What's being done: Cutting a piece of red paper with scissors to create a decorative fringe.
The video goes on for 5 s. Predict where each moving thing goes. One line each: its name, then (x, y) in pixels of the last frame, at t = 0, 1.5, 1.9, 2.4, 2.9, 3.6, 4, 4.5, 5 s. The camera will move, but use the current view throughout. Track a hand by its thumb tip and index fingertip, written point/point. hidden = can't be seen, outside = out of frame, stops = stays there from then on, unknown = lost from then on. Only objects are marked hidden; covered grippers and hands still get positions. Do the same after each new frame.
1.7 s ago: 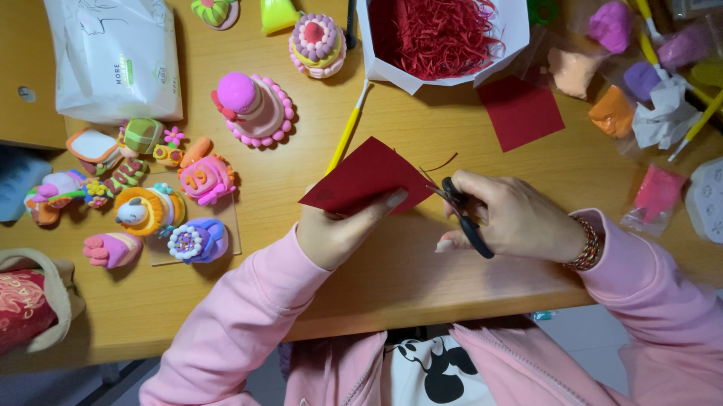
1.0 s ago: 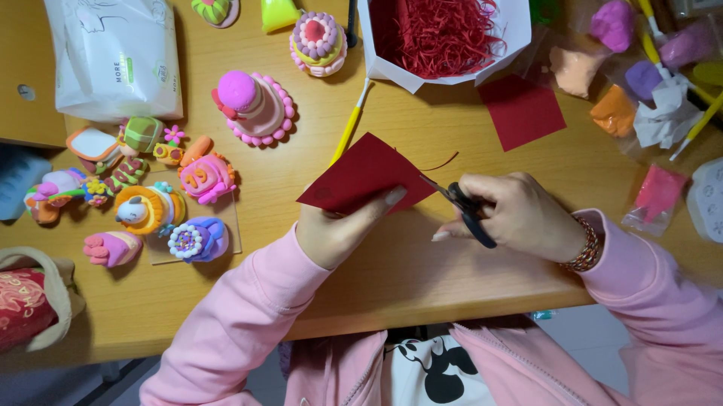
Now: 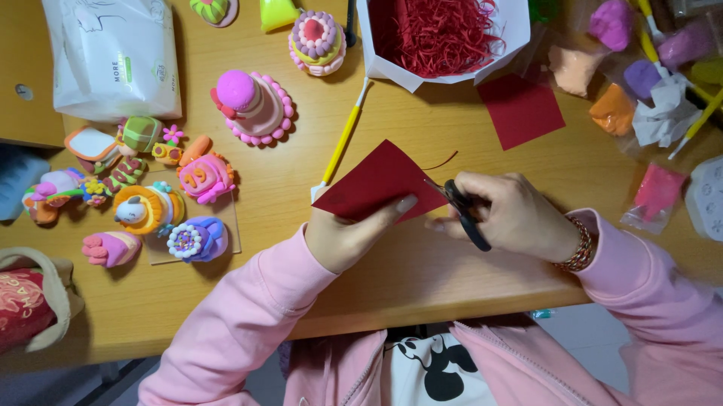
red paper sheet: (382, 183) (395, 197) (401, 203) (408, 207) (413, 212) (418, 215) (418, 217) (419, 217) (357, 173)
left hand: (407, 202)/(401, 193) (427, 213)/(427, 202) (427, 218)/(429, 211) (426, 227)/(425, 224) (427, 230)/(427, 228) (436, 237)/(435, 236) (438, 236)/(436, 235) (441, 231)/(440, 228) (391, 194)/(382, 166)
right hand: (439, 227)/(455, 211) (442, 229)/(467, 212) (449, 217)/(471, 211) (457, 215)/(471, 213) (459, 218)/(468, 211) (454, 221)/(468, 213) (454, 220)/(467, 213) (449, 217)/(473, 214) (442, 238)/(456, 207)

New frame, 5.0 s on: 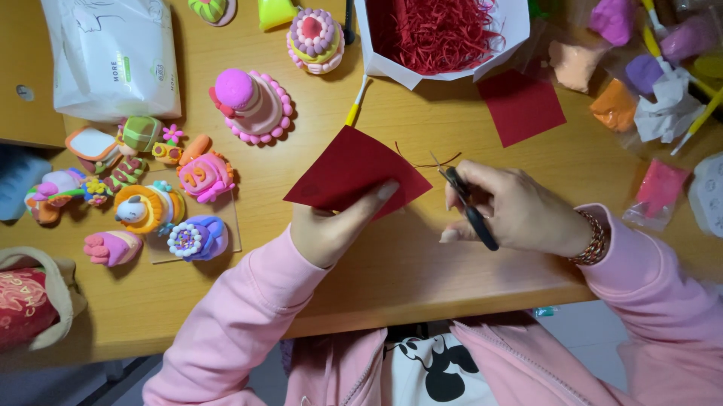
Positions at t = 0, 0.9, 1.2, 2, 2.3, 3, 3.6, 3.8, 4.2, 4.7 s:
red paper sheet: (355, 171) (366, 179) (367, 180) (365, 181) (366, 182) (376, 186) (383, 192) (390, 194) (390, 192) (397, 199)
left hand: (389, 192)/(380, 164) (400, 196)/(394, 190) (401, 193)/(393, 188) (403, 194)/(389, 186) (404, 195)/(391, 188) (403, 199)/(399, 192) (413, 210)/(411, 200) (421, 212)/(419, 200) (418, 214)/(416, 205) (425, 215)/(425, 204)
right hand: (441, 236)/(455, 205) (435, 252)/(453, 209) (433, 252)/(453, 210) (440, 234)/(459, 211) (441, 230)/(464, 213) (436, 219)/(462, 213) (440, 222)/(464, 214) (438, 232)/(465, 213) stops

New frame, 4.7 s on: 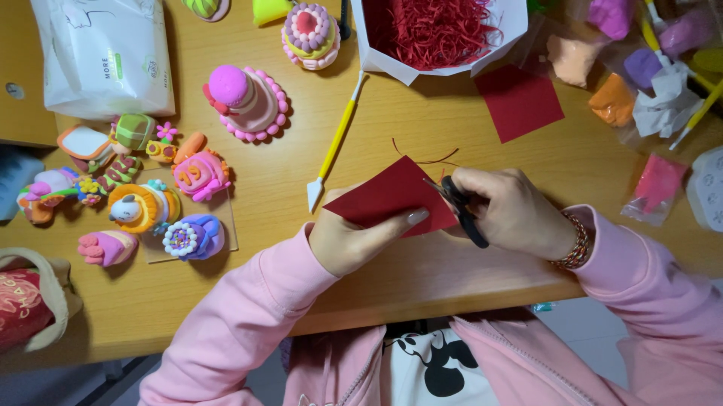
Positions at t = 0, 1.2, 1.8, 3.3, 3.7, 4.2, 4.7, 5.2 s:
red paper sheet: (394, 196) (405, 204) (412, 209) (351, 164) (361, 174) (361, 176) (362, 179) (367, 184)
left hand: (423, 213)/(423, 201) (423, 228)/(417, 225) (429, 230)/(422, 229) (385, 182)/(377, 162) (397, 192)/(390, 171) (396, 193)/(385, 185) (394, 192)/(383, 189) (397, 195)/(390, 192)
right hand: (436, 228)/(462, 210) (457, 215)/(461, 206) (454, 216)/(466, 209) (443, 227)/(454, 201) (431, 246)/(443, 207) (435, 245)/(449, 216) (439, 232)/(455, 212) (437, 224)/(459, 210)

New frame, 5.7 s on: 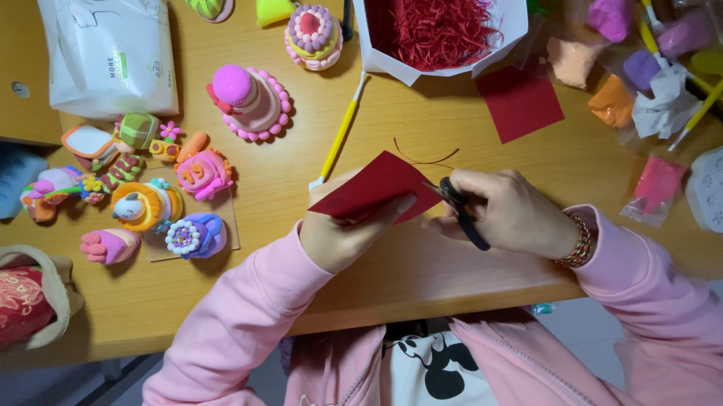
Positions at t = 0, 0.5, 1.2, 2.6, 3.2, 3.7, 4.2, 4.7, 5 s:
red paper sheet: (377, 188) (383, 191) (392, 196) (403, 204) (409, 209) stops
black-handled scissors: (453, 201) (452, 201) (453, 201) (454, 202) (456, 202) (456, 201) (458, 201) (460, 199) (475, 182)
left hand: (408, 196)/(404, 192) (424, 205)/(420, 195) (423, 208)/(421, 198) (425, 221)/(420, 221) (430, 225)/(419, 229) (434, 227)/(423, 229) (437, 228)/(431, 228) (438, 231)/(433, 227) (439, 223)/(442, 213)
right hand: (432, 224)/(449, 210) (435, 225)/(457, 211) (436, 230)/(459, 209) (435, 228)/(461, 210) (443, 223)/(465, 211) (443, 223)/(459, 211) (446, 217)/(460, 209) (444, 219)/(467, 213) (447, 195)/(458, 199)

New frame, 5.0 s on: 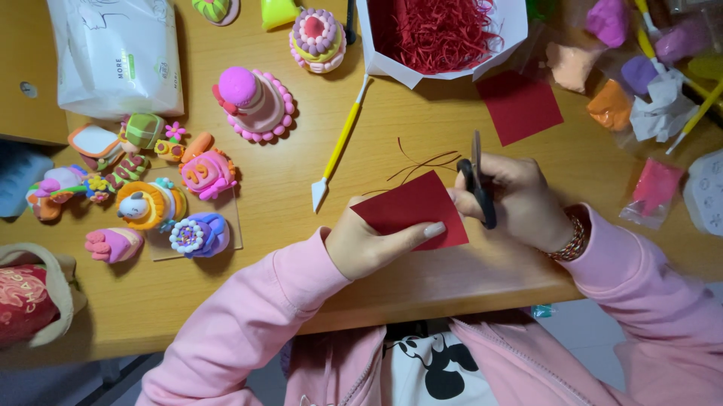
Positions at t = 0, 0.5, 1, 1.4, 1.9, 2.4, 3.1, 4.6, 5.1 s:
red paper sheet: (415, 211) (412, 199) (429, 189) (416, 165) (407, 186) (412, 150) (397, 166) (341, 141) (357, 149)
black-handled scissors: (477, 182) (502, 157) (525, 144) (520, 136) (496, 163) (518, 152) (489, 174) (456, 186) (449, 195)
left hand: (442, 221)/(444, 212) (429, 220)/(430, 207) (427, 216)/(418, 221) (382, 165)/(375, 169) (377, 157)/(379, 158) (367, 153)/(378, 114) (407, 181)/(407, 183) (381, 165)/(367, 145) (391, 173)/(383, 151)
right hand: (449, 195)/(459, 199) (460, 183)/(457, 172) (462, 167)/(469, 153) (469, 160)/(478, 155) (450, 189)/(454, 178) (464, 164)/(473, 152) (439, 190)/(449, 179) (436, 230)/(446, 199) (431, 240)/(440, 205)

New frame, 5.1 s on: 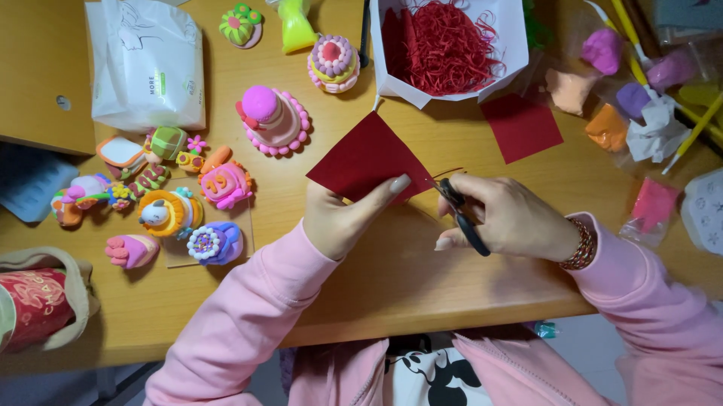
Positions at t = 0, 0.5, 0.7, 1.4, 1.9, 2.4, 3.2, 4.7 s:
red paper sheet: (371, 159) (370, 162) (371, 162) (366, 163) (377, 169) (381, 176) (393, 187) (413, 204)
left hand: (402, 182)/(395, 161) (401, 184)/(395, 163) (401, 184)/(397, 164) (401, 185)/(391, 160) (412, 192)/(404, 168) (410, 197)/(403, 179) (427, 208)/(421, 190) (435, 223)/(434, 206)
right hand: (437, 248)/(446, 215) (436, 247)/(447, 215) (436, 248)/(449, 216) (437, 226)/(460, 215) (433, 224)/(451, 213) (436, 221)/(457, 216) (440, 231)/(459, 210) (454, 213)/(465, 212)

